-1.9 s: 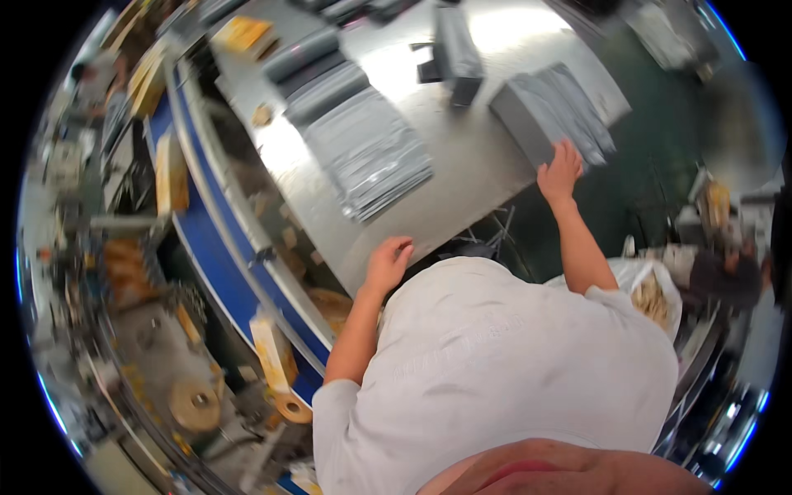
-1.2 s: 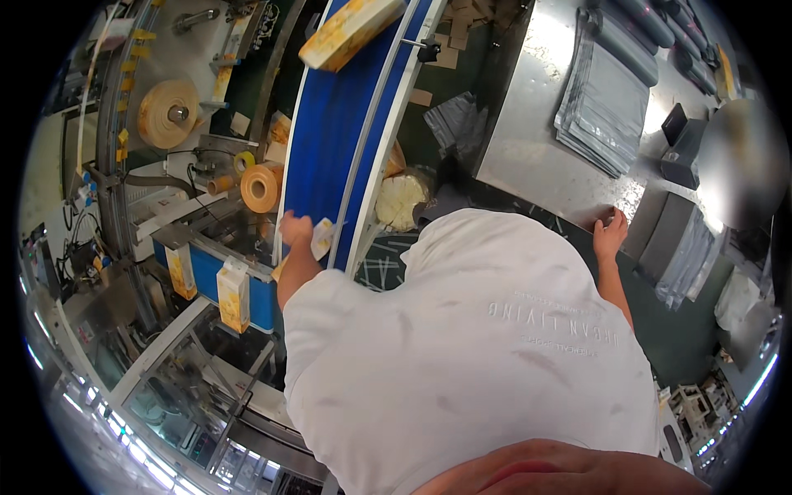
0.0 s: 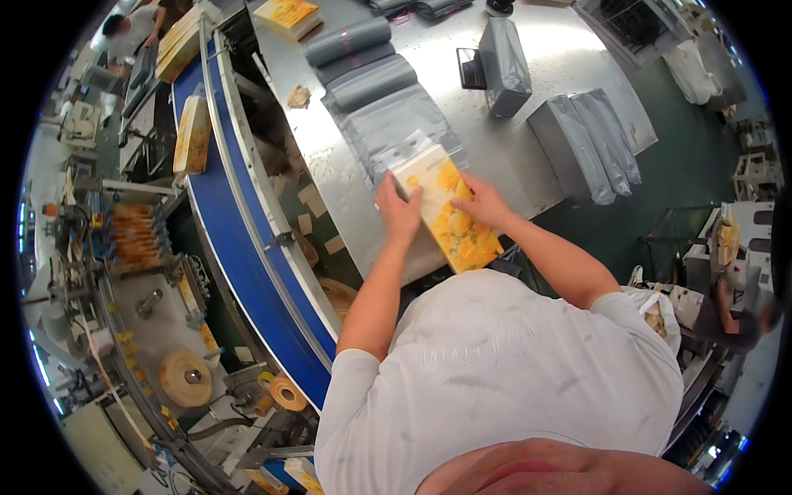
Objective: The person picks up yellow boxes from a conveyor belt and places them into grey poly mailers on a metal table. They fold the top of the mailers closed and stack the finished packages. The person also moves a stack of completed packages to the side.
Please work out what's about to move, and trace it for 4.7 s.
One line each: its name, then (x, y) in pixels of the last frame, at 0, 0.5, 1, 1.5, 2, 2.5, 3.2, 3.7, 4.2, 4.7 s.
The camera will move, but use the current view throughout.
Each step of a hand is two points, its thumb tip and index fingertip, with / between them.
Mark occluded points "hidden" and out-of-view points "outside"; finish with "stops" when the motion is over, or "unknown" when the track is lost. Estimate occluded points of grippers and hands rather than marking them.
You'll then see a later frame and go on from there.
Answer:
yellow floral box: (445, 208) (451, 203) (460, 207) (454, 228) hidden hidden hidden hidden hidden hidden
grey poly mailer: (398, 129) (396, 120) (388, 132) (428, 154) (421, 168) (426, 167) (421, 170) (415, 167) (414, 154) (408, 144)
left hand: (418, 189)/(386, 170) (427, 173)/(420, 152) (439, 200)/(412, 177) (420, 232)/(417, 235) (411, 256)/(409, 253) (416, 261)/(416, 258) (419, 258)/(417, 257) (419, 263)/(416, 262) (406, 239)/(417, 232) (389, 192)/(387, 197)
right hand: (455, 200)/(456, 176) (453, 151)/(432, 128) (454, 155)/(450, 147) (477, 213)/(478, 209) (464, 245)/(465, 242) (443, 277)/(445, 272) (468, 261)/(472, 258) (511, 251)/(513, 252) (481, 216)/(466, 218) (454, 170)/(457, 173)

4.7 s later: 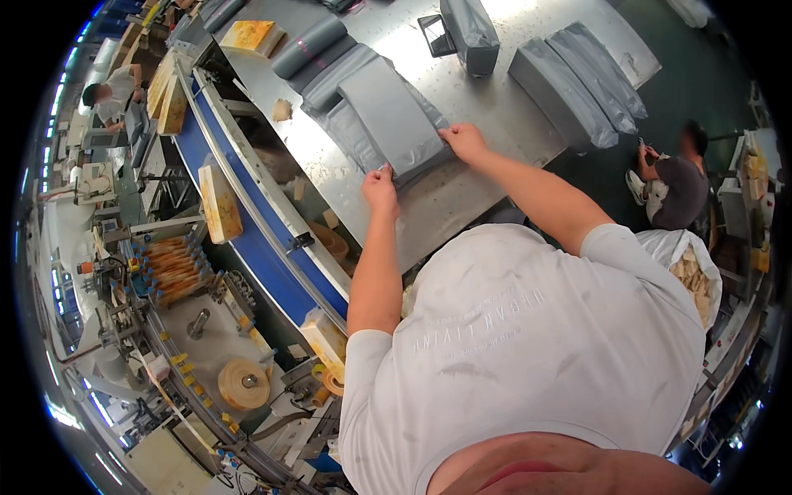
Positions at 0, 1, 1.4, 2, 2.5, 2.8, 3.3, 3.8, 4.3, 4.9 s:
yellow floral box: hidden hidden hidden (312, 322) (273, 280) (375, 196) (424, 184) (438, 185) (431, 182) hidden
grey poly mailer: (392, 121) (530, 129) (556, 108) (564, 103) stops
grey poly mailer: hidden (391, 127) (391, 127) (391, 127) (391, 127) (391, 127) (375, 111) (367, 106) (383, 114) (393, 151)
left hand: (385, 170)/(385, 175) (457, 205)/(460, 199) (430, 217)/(431, 210) (330, 320)/(302, 325) (278, 283)/(260, 290) (366, 209)/(341, 201) (377, 151)/(347, 143) (388, 153)/(376, 152) (383, 150)/(378, 152) (407, 224)/(405, 224)
right hand: (442, 135)/(447, 137) (494, 180)/(493, 150) (527, 135)/(527, 109) (477, 178)/(472, 169) (494, 189)/(492, 173) (424, 181)/(419, 150) (435, 136)/(418, 121) (448, 151)/(414, 136) (434, 135)/(435, 134) (473, 189)/(480, 192)

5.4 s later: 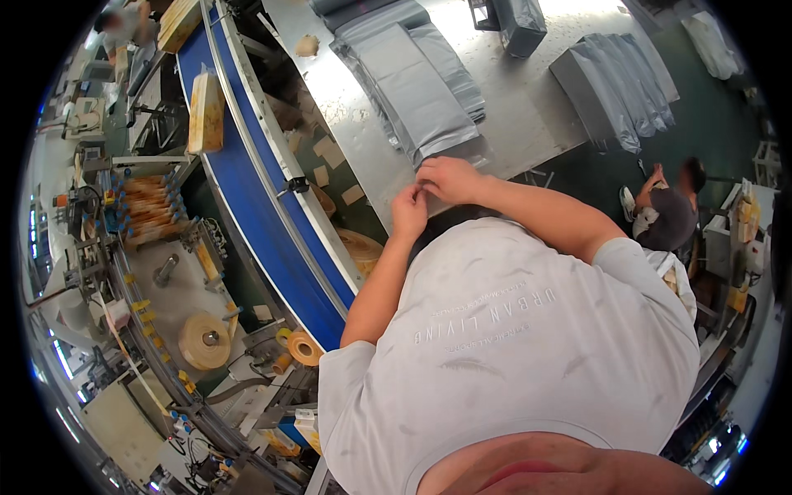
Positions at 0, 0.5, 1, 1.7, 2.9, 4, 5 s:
yellow floral box: hidden hidden hidden hidden hidden (360, 377) (331, 165)
grey poly mailer: (415, 97) (425, 105) (423, 110) (411, 93) (552, 103) (577, 97) (577, 97)
left hand: (424, 190)/(424, 190) (433, 198)/(433, 199) (436, 202)/(435, 205) (428, 179)/(427, 176) (462, 188)/(464, 181) (359, 361)/(338, 360) (320, 169)/(280, 147)
right hand: (426, 187)/(425, 182) (547, 214)/(548, 214) (530, 188)/(533, 188) (486, 132)/(479, 127) (574, 158)/(591, 128) (544, 132)/(549, 111) (459, 144)/(453, 109)

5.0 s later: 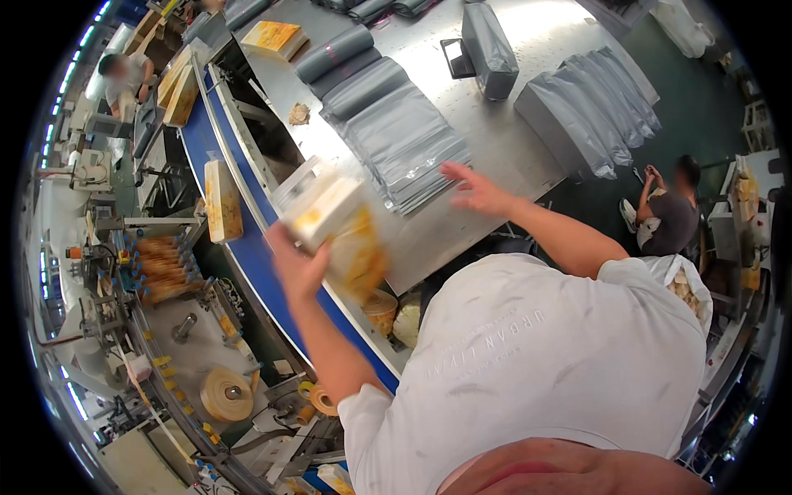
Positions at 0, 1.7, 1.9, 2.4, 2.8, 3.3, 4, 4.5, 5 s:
yellow floral box: (337, 235) (461, 226) (443, 214) hidden hidden hidden hidden hidden hidden
grey poly mailer: (406, 146) (423, 157) (426, 153) (428, 146) (430, 151) (433, 156) stops
left hand: (328, 239)/(288, 220) (427, 237)/(425, 236) (419, 234)/(416, 239) (426, 234)/(425, 233) (448, 234)/(449, 232) (427, 249)/(428, 234) (447, 233)/(450, 229) (446, 230)/(447, 228) (439, 230)/(437, 229)
right hand: (453, 200)/(444, 166) (491, 208)/(491, 207) (489, 203)/(488, 207) (433, 234)/(433, 230) (457, 232)/(458, 225) (588, 247)/(587, 242) (572, 243)/(574, 247) (496, 235)/(499, 242) (491, 244)/(495, 225)

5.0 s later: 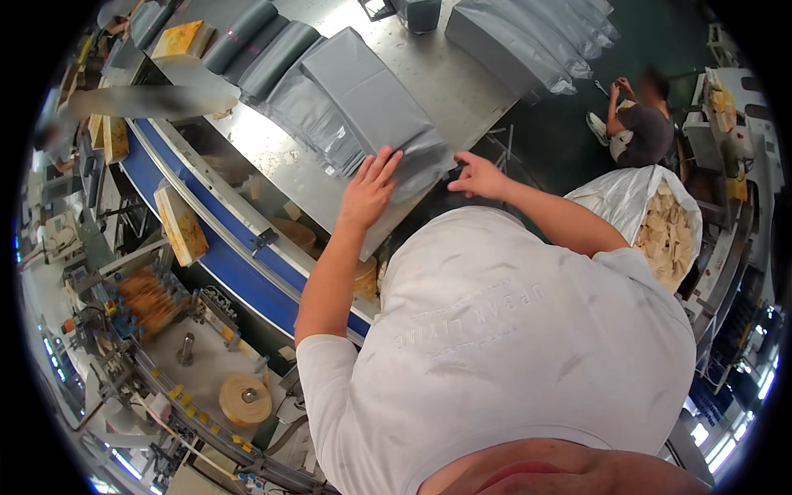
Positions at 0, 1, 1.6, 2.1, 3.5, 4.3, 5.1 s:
yellow floral box: hidden hidden hidden hidden hidden (393, 397) (255, 334)
grey poly mailer: (374, 105) (372, 94) (372, 84) (381, 74) (523, 32) (510, 52) (510, 52)
left hand: (390, 183)/(389, 182) (371, 189)/(371, 186) (354, 143)/(352, 146) (396, 129)/(374, 123) (376, 212)/(374, 208) (359, 349)/(349, 349) (260, 342)/(241, 356)
right hand: (451, 184)/(453, 163) (453, 158)/(432, 160) (423, 108)/(426, 116) (414, 110)/(425, 103) (438, 7)/outside (433, 102)/(418, 82) (436, 125)/(430, 104)

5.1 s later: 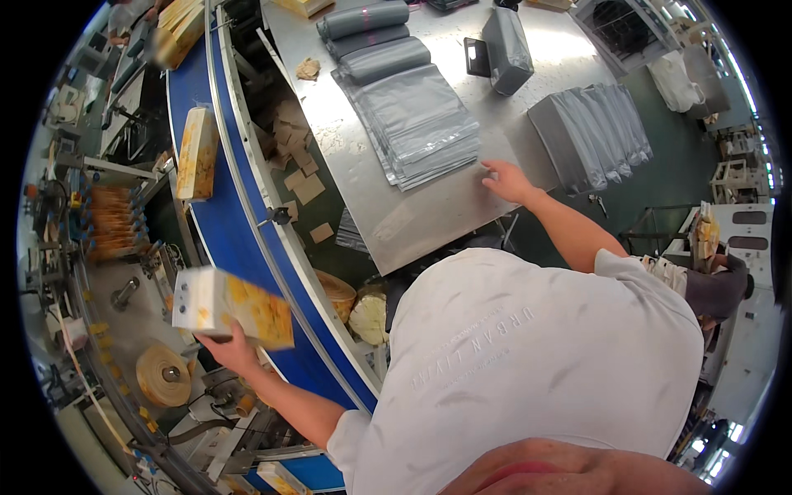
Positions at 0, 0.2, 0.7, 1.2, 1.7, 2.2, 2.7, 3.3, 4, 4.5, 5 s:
yellow floral box: (235, 307) (321, 199) (447, 182) (458, 188) (435, 179) (440, 184) (446, 182) hidden hidden hidden hidden
grey poly mailer: (418, 124) (418, 124) (418, 124) (406, 86) (397, 100) (434, 108) (411, 106) (419, 146) (417, 130) (423, 129) (419, 142)
left hand: (230, 321)/(200, 328) (279, 215)/(260, 196) (396, 144)/(365, 134) (426, 148)/(412, 127) (388, 147)/(377, 146) (394, 175)/(393, 173) (405, 152)/(397, 144) (414, 219)/(409, 219) (420, 221)/(419, 220) (439, 211)/(439, 211) (426, 238)/(423, 237)
right hand: (485, 181)/(484, 162) (477, 131)/(480, 123) (455, 171)/(443, 158) (458, 144)/(436, 118) (447, 130)/(446, 130) (466, 156)/(466, 155) (466, 155)/(467, 154) (483, 199)/(483, 200) (429, 218)/(427, 212) (454, 209)/(453, 203) (568, 258)/(567, 256)

